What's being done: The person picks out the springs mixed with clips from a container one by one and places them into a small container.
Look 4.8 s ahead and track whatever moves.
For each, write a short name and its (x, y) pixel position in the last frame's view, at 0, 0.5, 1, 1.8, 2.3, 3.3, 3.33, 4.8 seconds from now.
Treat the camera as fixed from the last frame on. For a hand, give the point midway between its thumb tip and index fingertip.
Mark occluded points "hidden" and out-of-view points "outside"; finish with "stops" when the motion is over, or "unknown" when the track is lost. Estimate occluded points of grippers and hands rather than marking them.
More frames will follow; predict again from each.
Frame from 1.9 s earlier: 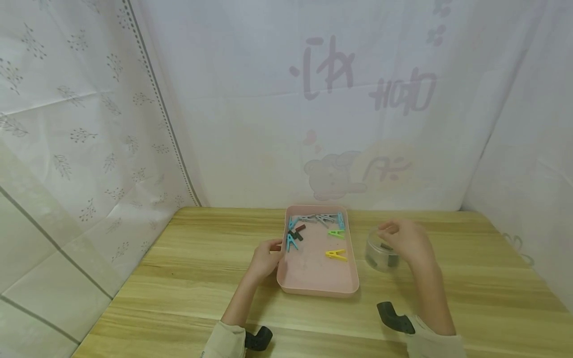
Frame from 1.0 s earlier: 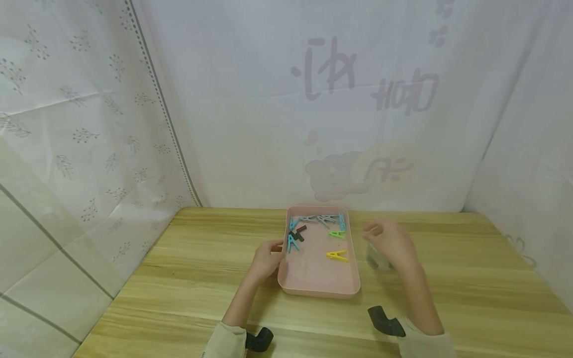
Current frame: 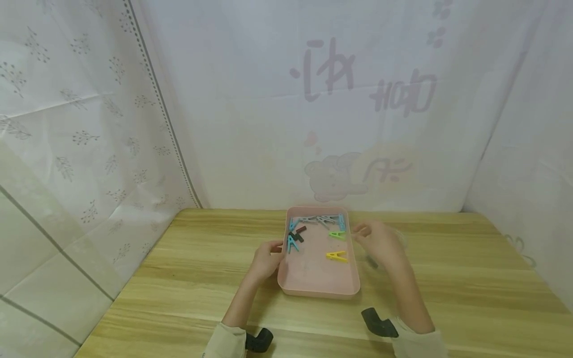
right hand: (363, 234) (359, 233) (354, 233) (344, 233) (338, 231) (329, 233) (329, 234) (319, 236)

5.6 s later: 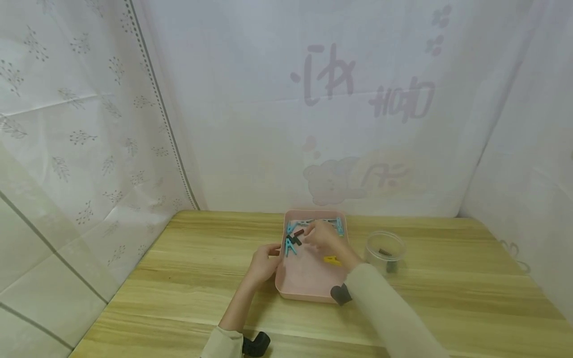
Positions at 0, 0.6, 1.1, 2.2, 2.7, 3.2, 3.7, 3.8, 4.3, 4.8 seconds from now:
small dark spring: (298, 242) (298, 242) (298, 242) (296, 241) (296, 240) (297, 240) (300, 237) (300, 237) (304, 234) (305, 231)

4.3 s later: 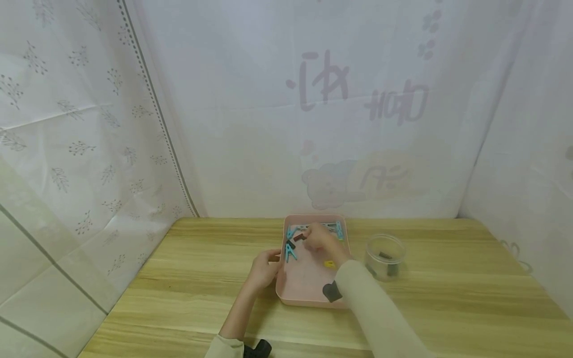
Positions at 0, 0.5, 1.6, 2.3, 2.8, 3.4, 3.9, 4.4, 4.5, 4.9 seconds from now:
small dark spring: (304, 238) (304, 235) (300, 233) (300, 234) (302, 234) (307, 235) (311, 237) (314, 239) (315, 239) (319, 238)
right hand: (315, 244) (315, 239) (310, 238) (310, 237) (312, 239) (317, 239) (321, 240) (324, 242) (325, 242) (329, 243)

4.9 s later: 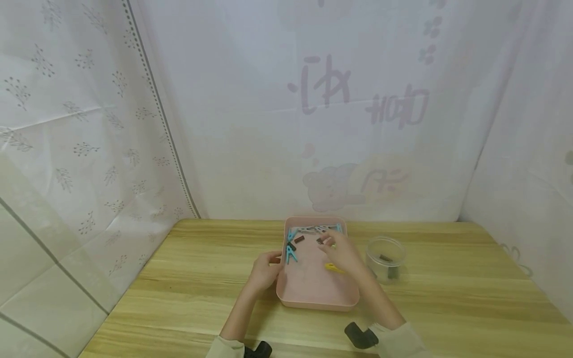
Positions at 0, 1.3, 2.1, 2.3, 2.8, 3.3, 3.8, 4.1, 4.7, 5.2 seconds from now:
small dark spring: (320, 241) (330, 242) (338, 240) (340, 240) (348, 238) (354, 237) (360, 237) (364, 236) (372, 236) (377, 237)
right hand: (330, 245) (340, 245) (348, 244) (350, 243) (357, 241) (364, 239) (371, 238) (375, 238) (382, 239) (389, 239)

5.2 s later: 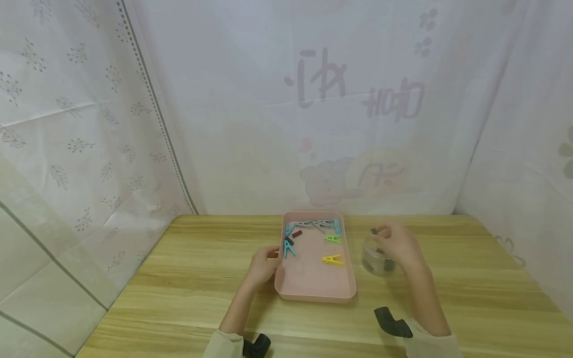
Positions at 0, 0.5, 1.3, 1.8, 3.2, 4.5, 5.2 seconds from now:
right hand: (385, 233) (389, 234) (393, 237) (395, 237) (397, 239) (394, 238) (390, 237)

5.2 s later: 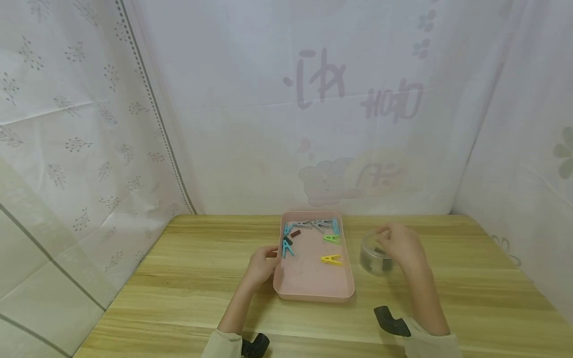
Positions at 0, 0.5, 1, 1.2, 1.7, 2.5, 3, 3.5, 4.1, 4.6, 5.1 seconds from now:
right hand: (388, 236) (384, 236) (379, 236) (377, 236) (372, 239) (360, 239) (353, 238) (347, 236) (341, 234) (337, 235) (333, 235)

